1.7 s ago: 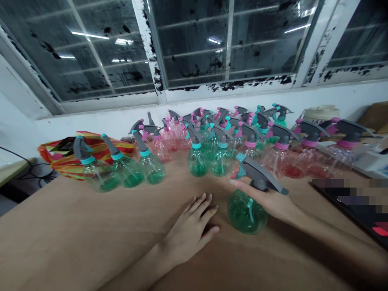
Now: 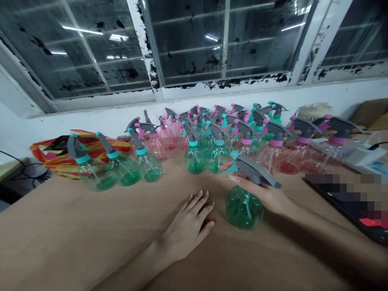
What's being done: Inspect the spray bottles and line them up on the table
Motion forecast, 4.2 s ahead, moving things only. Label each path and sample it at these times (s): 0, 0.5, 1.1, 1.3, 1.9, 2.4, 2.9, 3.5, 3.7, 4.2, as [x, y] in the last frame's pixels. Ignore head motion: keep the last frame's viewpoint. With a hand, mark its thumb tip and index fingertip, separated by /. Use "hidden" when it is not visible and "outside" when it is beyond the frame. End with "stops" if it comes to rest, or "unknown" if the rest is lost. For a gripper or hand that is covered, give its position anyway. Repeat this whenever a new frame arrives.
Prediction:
green spray bottle with grey trigger head: [245, 198] [245, 198] [247, 200] [246, 199] [246, 199] [248, 201] [244, 199] [210, 180] [175, 169] [168, 165]
left hand: [214, 222]/[215, 206] [217, 225]/[215, 205] [217, 227]/[214, 206] [217, 227]/[215, 206] [217, 228]/[215, 205] [217, 228]/[214, 206] [217, 227]/[214, 205] [220, 230]/[215, 208] [208, 232]/[208, 211] [181, 228]/[184, 212]
right hand: [231, 179]/[226, 170] [234, 180]/[226, 166] [234, 180]/[233, 178] [234, 182]/[225, 169] [233, 181]/[226, 170] [233, 180]/[229, 176] [234, 189]/[239, 170] [213, 171]/[217, 169] [173, 158]/[183, 154] [162, 157]/[172, 152]

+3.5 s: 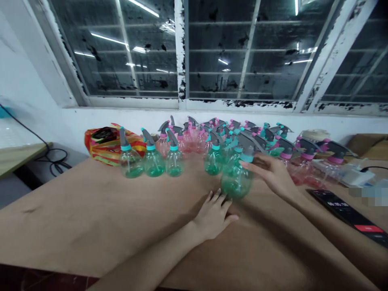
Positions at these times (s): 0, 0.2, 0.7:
green spray bottle with grey trigger head: [238, 172] [207, 162] [193, 161]
left hand: [239, 218]/[233, 202] [230, 218]/[227, 204] [207, 212]/[207, 201]
right hand: [243, 164]/[243, 165] [209, 152]/[212, 152] [191, 153]/[196, 151]

